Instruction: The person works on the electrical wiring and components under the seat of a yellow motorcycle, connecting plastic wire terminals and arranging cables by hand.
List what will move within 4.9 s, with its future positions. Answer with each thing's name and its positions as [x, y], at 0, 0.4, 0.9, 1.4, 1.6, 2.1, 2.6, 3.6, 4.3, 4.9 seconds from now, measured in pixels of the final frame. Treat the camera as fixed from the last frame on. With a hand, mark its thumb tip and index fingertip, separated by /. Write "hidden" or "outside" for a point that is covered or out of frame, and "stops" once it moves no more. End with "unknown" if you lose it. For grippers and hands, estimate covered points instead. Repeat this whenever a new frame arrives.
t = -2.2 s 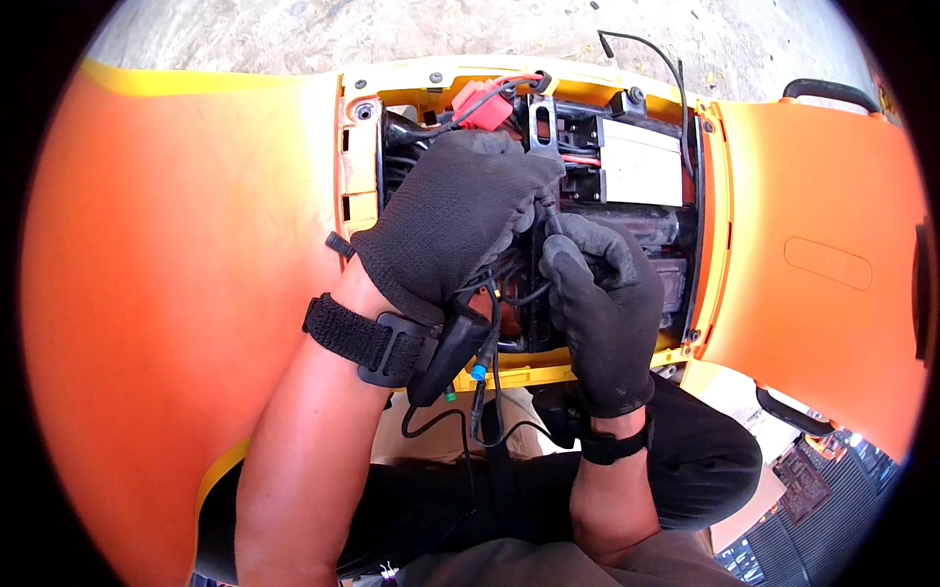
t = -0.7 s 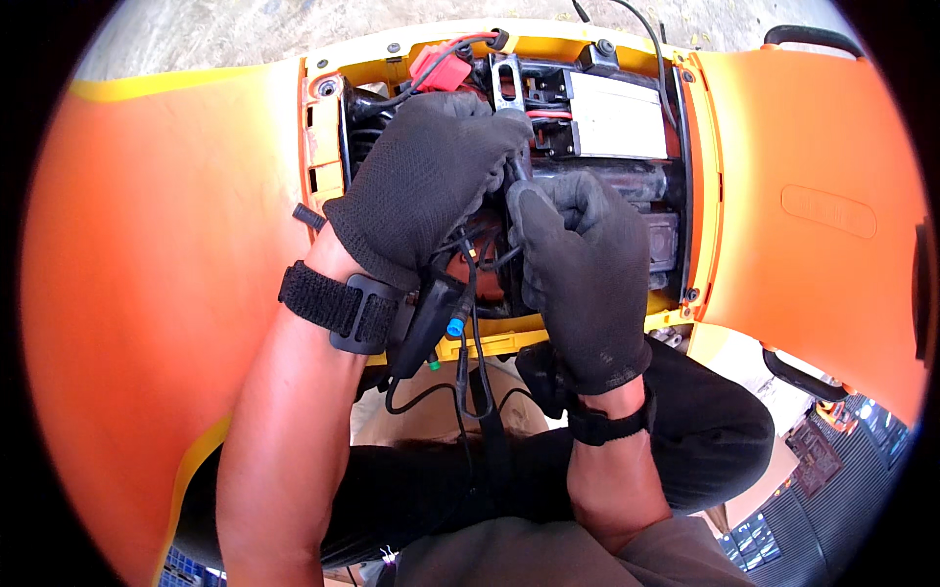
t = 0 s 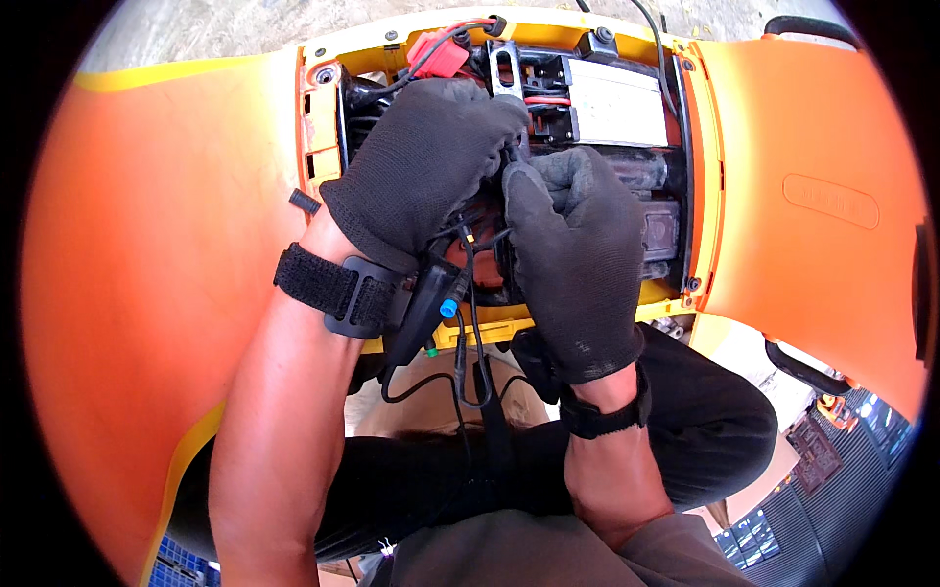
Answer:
thin looped black cable: [474, 316] [472, 319] [470, 320] [468, 322] [464, 341] stops
bundle of black wires: [463, 220] [457, 223] [452, 222] [449, 217] [430, 206] [433, 204] [427, 191] [444, 193] stops
left hand: [504, 153]/[509, 128] [497, 155]/[510, 124] [497, 160]/[515, 121] [467, 176]/[491, 112] [461, 161]/[468, 146] [437, 147]/[431, 169] [429, 165]/[430, 121] [416, 201]/[443, 156] [387, 210]/[413, 162] [395, 186]/[409, 154]
right hand: [518, 177]/[529, 198] [504, 178]/[523, 197] [502, 167]/[525, 197] [513, 195]/[489, 212] [497, 220]/[481, 224] [719, 246]/[685, 245] [622, 294]/[631, 262] [639, 260]/[657, 242] [646, 267]/[657, 247] [661, 266]/[666, 240]

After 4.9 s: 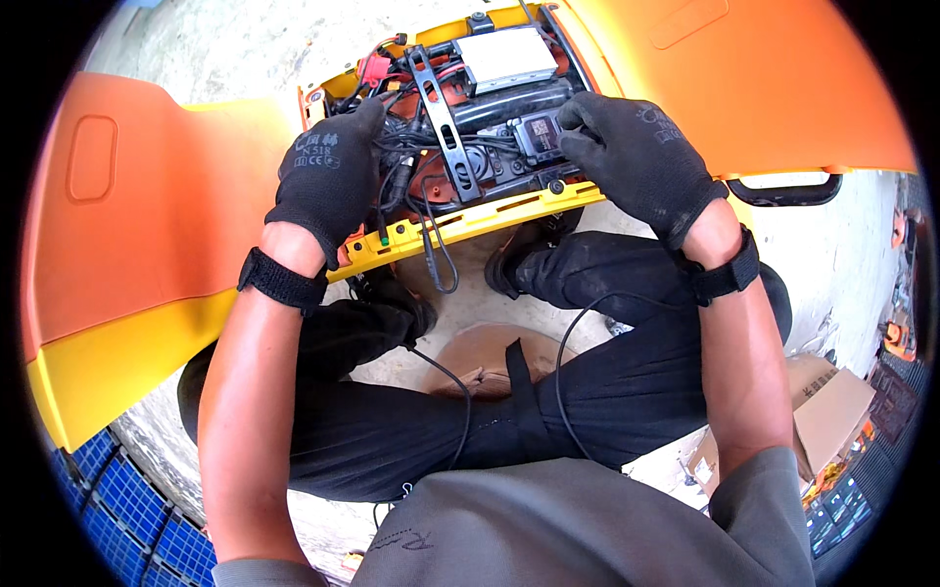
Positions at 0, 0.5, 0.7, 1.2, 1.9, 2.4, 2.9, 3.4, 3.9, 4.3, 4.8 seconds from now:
bundle of black wires: [401, 141] [401, 138] [402, 139] [388, 140] stops
left hand: [369, 145]/[373, 123] [375, 149]/[372, 136] [378, 146]/[376, 131] [361, 145]/[364, 111] [340, 110]/[347, 95] [355, 101]/[370, 81] [378, 113]/[389, 90] [332, 103]/[340, 102] [334, 110]/[348, 100] [312, 96]/[328, 92] [320, 99]/[342, 101]
right hand: [569, 136]/[575, 122] [526, 146]/[525, 129] [514, 143]/[519, 122] [500, 137]/[499, 128] [501, 135]/[491, 125] [497, 137]/[500, 131] [495, 137]/[498, 128] [498, 127]/[499, 124] [526, 103]/[523, 93] [531, 101]/[527, 95] [548, 89]/[540, 84]

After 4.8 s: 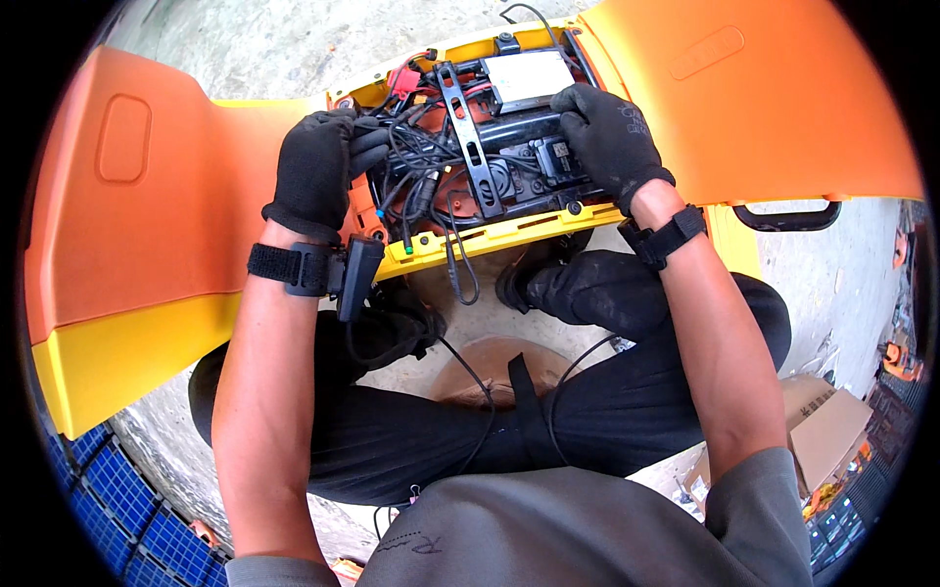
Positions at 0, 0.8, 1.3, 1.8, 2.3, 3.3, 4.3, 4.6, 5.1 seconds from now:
left hand: [349, 107]/[370, 111] [346, 102]/[363, 102] [350, 97]/[357, 89] [359, 99]/[350, 97] [358, 130]/[351, 127] [315, 136]/[313, 126] [378, 160]/[380, 149] [346, 171]/[349, 171] [334, 186]/[338, 175]
right hand: [569, 112]/[561, 107] [552, 122]/[549, 116] [553, 122]/[552, 119] [554, 124]/[551, 114] [551, 121]/[551, 119] [552, 123]/[549, 120] [550, 125]/[551, 122] [568, 114]/[569, 110] [544, 45]/[555, 34]

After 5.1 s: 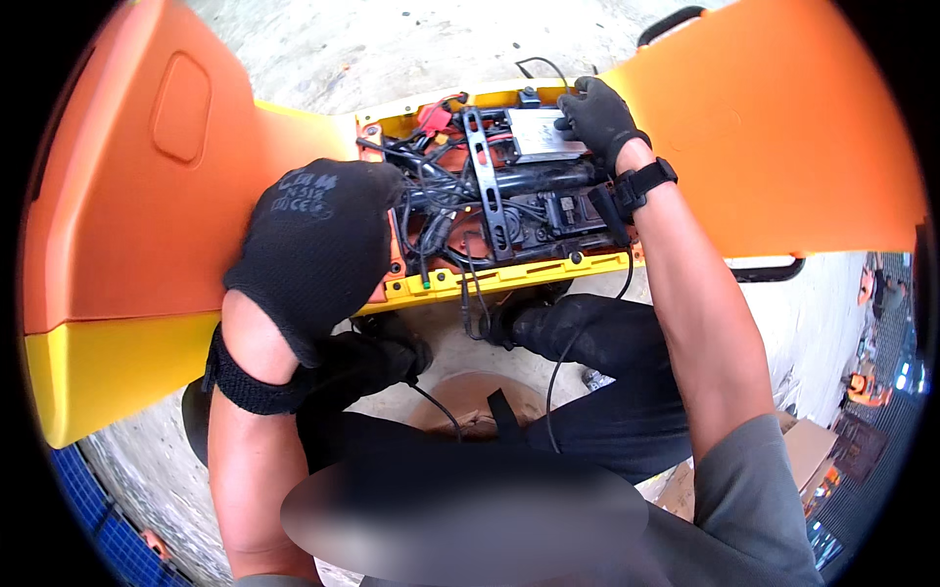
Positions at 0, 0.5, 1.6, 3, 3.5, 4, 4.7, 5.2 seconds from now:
black cable with cylindrical plug: [557, 69] [584, 59] [623, 159] [636, 140] [658, 155] [665, 153] [655, 158] [655, 166]
bundle of black wires: [426, 183] [426, 183] [426, 183] [426, 183] [426, 183] [443, 182] [447, 192] [439, 186]
left hand: [375, 212]/[379, 202] [371, 211]/[372, 209] [404, 238]/[407, 228] [384, 199]/[383, 200] [388, 238]/[385, 234] [433, 205]/[417, 197] [458, 165]/[458, 162] [427, 146]/[434, 133]
right hand: [560, 101]/[569, 90] [577, 70]/[568, 66] [629, 179]/[600, 154] [724, 144]/[649, 123] [750, 137]/[690, 97] [732, 141]/[692, 101] [718, 143]/[679, 107] [715, 146]/[678, 116]

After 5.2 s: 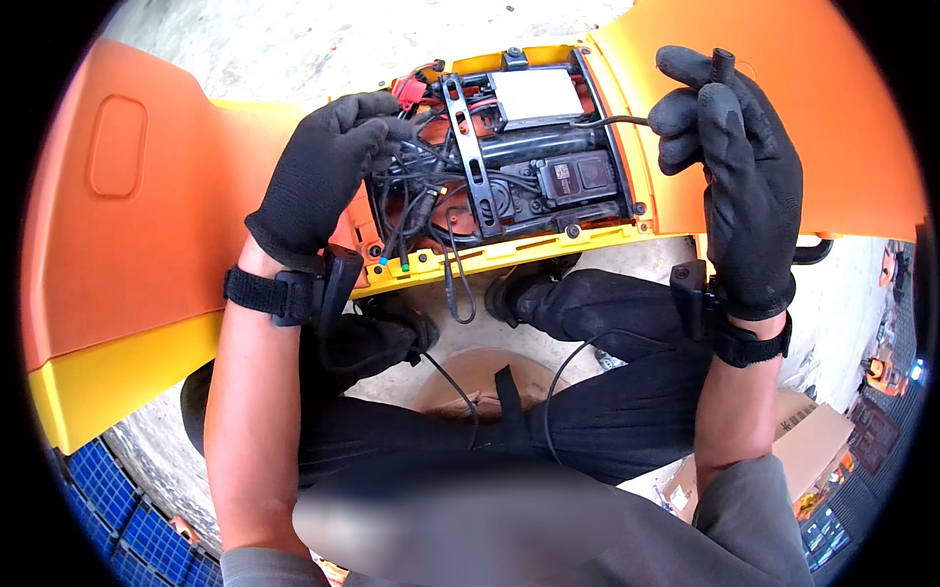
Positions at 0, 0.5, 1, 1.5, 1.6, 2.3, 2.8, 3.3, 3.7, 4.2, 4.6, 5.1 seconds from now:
black cable with cylindrical plug: [643, 122] [641, 129] [629, 134] [585, 139] [570, 126] [536, 130] [605, 105] [627, 118] [612, 130] [595, 122] [631, 122] [641, 117]
thin looped black cable: [457, 280] [457, 280] [457, 280] [461, 156] [461, 153] [467, 159] [478, 187] [453, 228] [455, 259] [451, 236] [461, 279] [461, 279]
left hand: [391, 122]/[405, 107] [383, 126]/[390, 120] [453, 181]/[451, 169] [470, 245]/[465, 179] [470, 252]/[466, 183] [467, 255]/[464, 183] [473, 262]/[481, 209] [477, 291]/[480, 245] [501, 327]/[500, 290] [479, 307]/[477, 281] [399, 210]/[398, 192] [381, 177]/[386, 164]
right hand: [719, 96]/[672, 62] [725, 97]/[666, 69] [688, 100]/[648, 71] [648, 118]/[605, 85] [622, 140]/[588, 97] [586, 171]/[560, 127] [675, 97]/[636, 61] [696, 94]/[656, 47] [664, 107]/[632, 66] [648, 114]/[624, 75] [665, 100]/[639, 85] [677, 102]/[649, 84]

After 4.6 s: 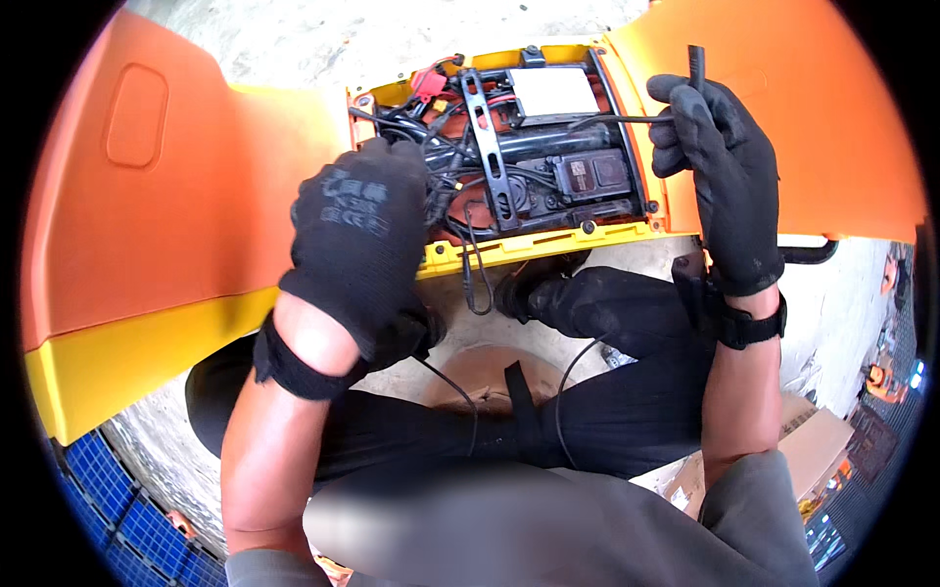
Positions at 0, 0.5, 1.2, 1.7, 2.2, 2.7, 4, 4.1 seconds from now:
black cable with cylindrical plug: [648, 120] [658, 116] [653, 121] [655, 109] [632, 98] [627, 92] [643, 105] [647, 109]
black cable with blue connector: hidden hidden [477, 176] [387, 130] [398, 248] [398, 248] hidden hidden
left hand: [417, 201]/[416, 182] [398, 168]/[403, 155] [485, 198]/[505, 160] [380, 106]/[396, 99] [387, 112]/[385, 100] [398, 205]/[381, 186] [403, 187]/[396, 171] [409, 163]/[400, 147]
right hand: [682, 100]/[655, 85] [692, 102]/[665, 84] [682, 102]/[656, 92] [696, 97]/[674, 77] [672, 83]/[657, 61] [658, 87]/[646, 72] [687, 79]/[669, 66] [684, 80]/[672, 65]

